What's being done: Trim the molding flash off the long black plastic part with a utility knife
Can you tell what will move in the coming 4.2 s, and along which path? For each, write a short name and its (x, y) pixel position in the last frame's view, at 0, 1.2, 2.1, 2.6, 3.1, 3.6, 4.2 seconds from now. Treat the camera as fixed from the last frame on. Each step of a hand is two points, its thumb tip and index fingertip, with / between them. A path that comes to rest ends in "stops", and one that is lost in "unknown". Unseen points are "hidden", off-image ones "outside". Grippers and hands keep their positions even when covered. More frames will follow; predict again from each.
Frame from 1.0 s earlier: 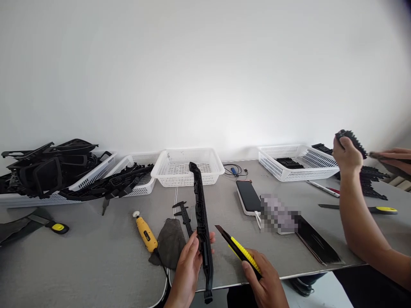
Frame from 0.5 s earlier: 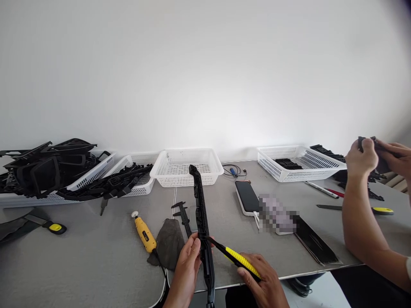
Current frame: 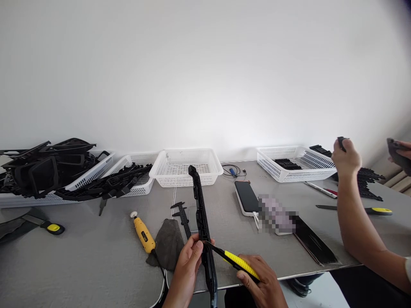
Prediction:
long black plastic part: (204, 234) (203, 235) (204, 242) (206, 246) (200, 246) (200, 252) (206, 250)
left hand: (201, 239)/(207, 238) (199, 240)/(205, 236) (199, 251)/(202, 239) (200, 257)/(202, 229) (197, 247)/(198, 228) (195, 241)/(194, 230) (203, 244)/(196, 230)

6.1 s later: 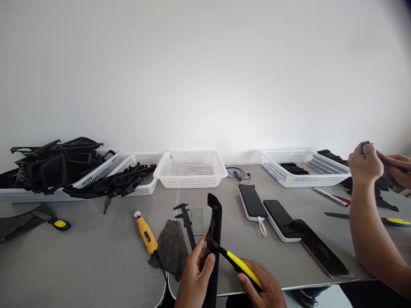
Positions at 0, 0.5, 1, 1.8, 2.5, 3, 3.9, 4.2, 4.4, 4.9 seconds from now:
long black plastic part: (213, 258) (210, 264) (207, 269) (207, 273) (208, 274) (209, 274) (212, 276) stops
yellow and black utility knife: (237, 263) (237, 262) (238, 263) (244, 262) (243, 262) (244, 256) stops
left hand: (212, 250)/(208, 231) (211, 251)/(211, 242) (205, 247)/(205, 237) (210, 248)/(210, 244) (209, 252)/(208, 242) (210, 252)/(210, 244) (215, 252)/(214, 245) stops
right hand: (239, 271)/(235, 261) (238, 272)/(236, 262) (239, 272)/(236, 263) (243, 270)/(240, 262) (242, 270)/(240, 261) (244, 268)/(241, 258) (244, 268)/(242, 260) (244, 270)/(242, 261) (245, 267)/(242, 258) (245, 266)/(242, 258)

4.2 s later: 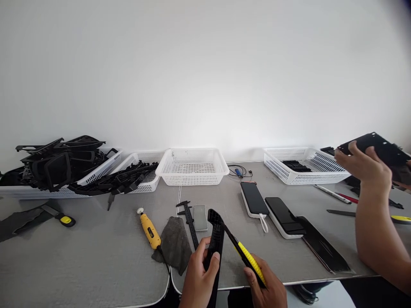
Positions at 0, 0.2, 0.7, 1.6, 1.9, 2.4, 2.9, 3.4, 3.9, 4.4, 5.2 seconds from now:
long black plastic part: (215, 271) (215, 271) (216, 271) (212, 262) stops
yellow and black utility knife: (246, 255) (247, 252) (247, 253) (238, 237) (241, 237) (246, 237) (247, 236) (247, 240) stops
right hand: (246, 266)/(244, 257) (247, 262)/(244, 254) (247, 261)/(244, 253) (236, 238)/(233, 233) (238, 237)/(236, 234) (243, 235)/(239, 233) (243, 235)/(239, 232) (243, 236)/(239, 234) (241, 239)/(241, 236) stops

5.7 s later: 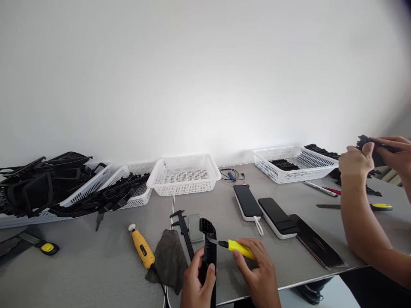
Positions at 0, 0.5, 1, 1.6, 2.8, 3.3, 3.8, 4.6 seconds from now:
left hand: (213, 258)/(212, 248) (212, 259)/(211, 247) (208, 256)/(204, 242) (207, 258)/(205, 239) (202, 254)/(200, 239) (198, 253)/(199, 237) stops

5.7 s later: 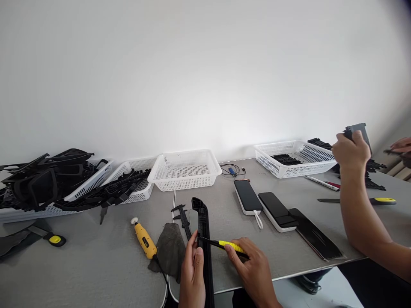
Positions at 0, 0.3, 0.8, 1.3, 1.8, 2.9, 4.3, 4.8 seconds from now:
yellow and black utility knife: (232, 247) (232, 247) (231, 248) (235, 246) (231, 252) (230, 259) (230, 237) (233, 226)
left hand: (196, 245)/(196, 231) (197, 244)/(196, 231) (199, 246)/(196, 231) (202, 255)/(195, 230) (186, 246)/(189, 231) (188, 245)/(190, 232) (200, 248)/(196, 231) (200, 249)/(193, 229)
right hand: (226, 245)/(227, 249) (226, 244)/(227, 248) (225, 249)/(227, 249) (229, 243)/(233, 247) (226, 249)/(231, 254) (225, 245)/(236, 261) (233, 222)/(241, 245) (237, 223)/(236, 233)

